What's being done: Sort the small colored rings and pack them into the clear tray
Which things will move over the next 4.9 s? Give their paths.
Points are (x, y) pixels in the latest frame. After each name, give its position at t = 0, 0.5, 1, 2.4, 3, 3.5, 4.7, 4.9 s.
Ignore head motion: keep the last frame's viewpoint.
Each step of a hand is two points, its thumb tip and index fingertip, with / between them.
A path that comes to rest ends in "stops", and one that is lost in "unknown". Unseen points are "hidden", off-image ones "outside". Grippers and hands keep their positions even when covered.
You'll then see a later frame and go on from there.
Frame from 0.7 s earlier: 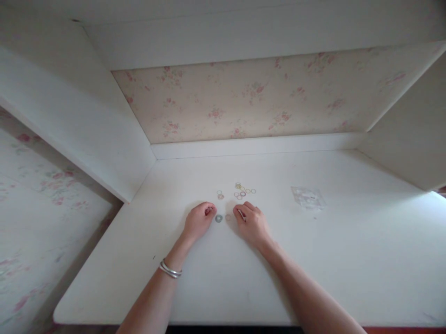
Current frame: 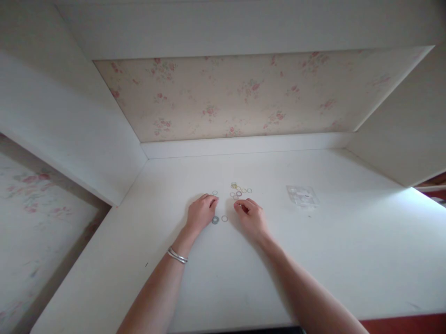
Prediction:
small pink ring: (217, 199) (223, 210) (226, 218) hidden hidden hidden hidden hidden
small pink ring: (236, 198) (236, 198) (235, 199) (229, 210) (223, 218) (223, 218) hidden hidden
left hand: (216, 201)/(218, 201) (221, 212)/(224, 212) (226, 219)/(228, 221) (208, 208)/(210, 211) (209, 208)/(211, 210) (214, 204)/(217, 200) (213, 208)/(213, 209) (213, 208)/(214, 209)
right hand: (238, 205)/(234, 207) (237, 205)/(233, 208) (237, 207)/(233, 202) (230, 211)/(227, 212) (225, 218)/(223, 219) (226, 216)/(224, 218) (231, 211)/(227, 214) (231, 211)/(227, 213)

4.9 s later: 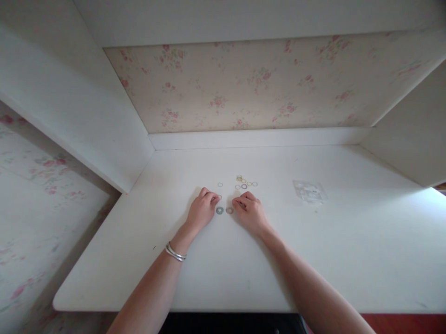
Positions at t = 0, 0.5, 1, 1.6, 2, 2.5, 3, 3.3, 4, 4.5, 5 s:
small pink ring: (220, 198) (229, 207) (231, 210) hidden hidden hidden hidden hidden hidden hidden hidden
small pink ring: hidden hidden hidden (219, 198) (219, 198) (218, 200) (217, 200) (229, 208) hidden hidden hidden
small pink ring: (238, 186) (238, 186) (238, 186) (238, 191) (235, 195) (227, 210) hidden hidden hidden hidden hidden
left hand: (218, 198)/(219, 200) (228, 208)/(230, 209) (230, 211)/(231, 213) (216, 201)/(218, 201) (217, 202)/(221, 199) (216, 202)/(220, 202) (215, 201)/(217, 203) (227, 206)/(229, 208) (220, 201)/(222, 203) (215, 200)/(217, 202) (215, 200)/(218, 202)
right hand: (236, 202)/(232, 204) (237, 201)/(233, 203) (236, 201)/(232, 203) (241, 195)/(239, 193) (239, 199)/(237, 201) (232, 211)/(229, 212) (236, 204)/(233, 205) (247, 195)/(243, 192) (261, 191)/(259, 184) (257, 192)/(252, 183) (254, 193)/(252, 193)

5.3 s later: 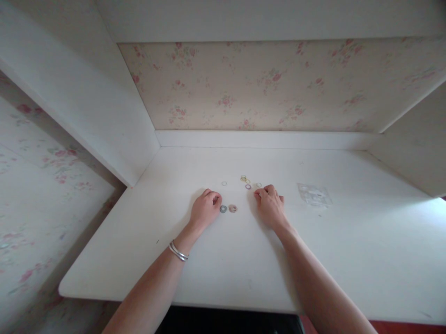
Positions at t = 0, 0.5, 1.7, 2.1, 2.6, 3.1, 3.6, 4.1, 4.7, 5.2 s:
small yellow ring: (255, 193) (241, 204) (240, 208) stops
small green ring: (259, 186) (259, 186) (259, 187) (254, 197) (247, 207) (247, 208) (247, 208) hidden hidden hidden
small green ring: (224, 183) (224, 183) (224, 183) (224, 183) (224, 183) (224, 183) (231, 189) (250, 208) hidden hidden
left hand: (219, 198)/(222, 201) (219, 198)/(222, 201) (220, 199)/(222, 202) (220, 199)/(222, 203) (220, 199)/(222, 202) (222, 194)/(223, 196) (231, 190)/(230, 193) (250, 209)/(250, 212) (243, 198)/(242, 200) (220, 192)/(219, 194)
right hand: (258, 195)/(256, 195) (244, 204)/(241, 205) (259, 194)/(258, 190) (256, 198)/(253, 199) (250, 208)/(248, 212) (257, 192)/(253, 193) (260, 190)/(254, 190) stops

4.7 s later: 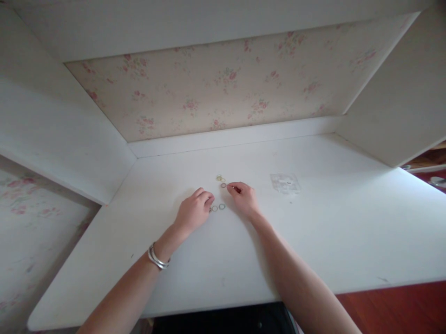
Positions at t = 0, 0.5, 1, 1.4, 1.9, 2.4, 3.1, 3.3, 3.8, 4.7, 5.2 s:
small green ring: hidden (218, 178) (217, 176) (218, 177) (221, 175) (222, 178) (225, 177) (227, 176) (226, 184) (223, 200) (222, 206)
left hand: (212, 199)/(213, 200) (191, 196)/(193, 198) (190, 197)/(194, 200) stops
right hand: (230, 187)/(227, 187) (228, 187)/(225, 188) (218, 176)/(219, 179) (220, 178)/(220, 181) (224, 175)/(222, 176) (224, 178)/(224, 181) (225, 176)/(226, 178) (228, 177)/(230, 179) unknown

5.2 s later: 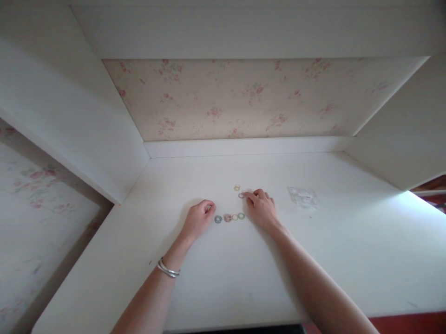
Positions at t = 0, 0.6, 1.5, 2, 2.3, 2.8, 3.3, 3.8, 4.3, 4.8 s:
small yellow ring: (245, 194) (240, 214) (236, 216) hidden hidden hidden hidden hidden hidden hidden
small green ring: (237, 187) (237, 187) (237, 187) (237, 187) (237, 187) (237, 187) (237, 187) (238, 185) (240, 185) (239, 217)
right hand: (249, 199)/(245, 194) (244, 212)/(241, 213) (246, 216)/(241, 218) (240, 218)/(236, 214) (230, 222)/(228, 220) (229, 222)/(226, 220) (253, 198)/(250, 196) (240, 187)/(238, 188) (242, 185)/(241, 189) (239, 221)/(236, 221)

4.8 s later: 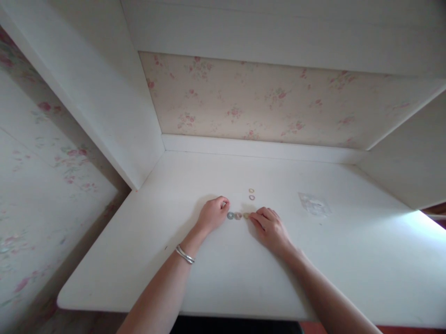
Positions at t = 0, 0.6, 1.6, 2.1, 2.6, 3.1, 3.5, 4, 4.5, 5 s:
small yellow ring: (252, 190) (252, 190) (252, 190) (250, 206) (252, 215) (250, 214) hidden hidden hidden hidden
small yellow ring: hidden hidden hidden (252, 191) (252, 191) (252, 191) (252, 191) (249, 191) (247, 189) (247, 214)
left hand: (229, 203)/(229, 205) (230, 203)/(230, 205) (252, 191)/(252, 193) (251, 208)/(250, 211) (252, 211)/(252, 215) (226, 200)/(226, 201) stops
right hand: (253, 219)/(249, 219) (271, 207)/(265, 207) (278, 201)/(271, 203) (276, 202)/(269, 203) (275, 202)/(269, 204) (279, 203)/(277, 193) (267, 197)/(260, 193) (250, 191)/(250, 192) (247, 188)/(247, 190) (250, 215)/(247, 216)

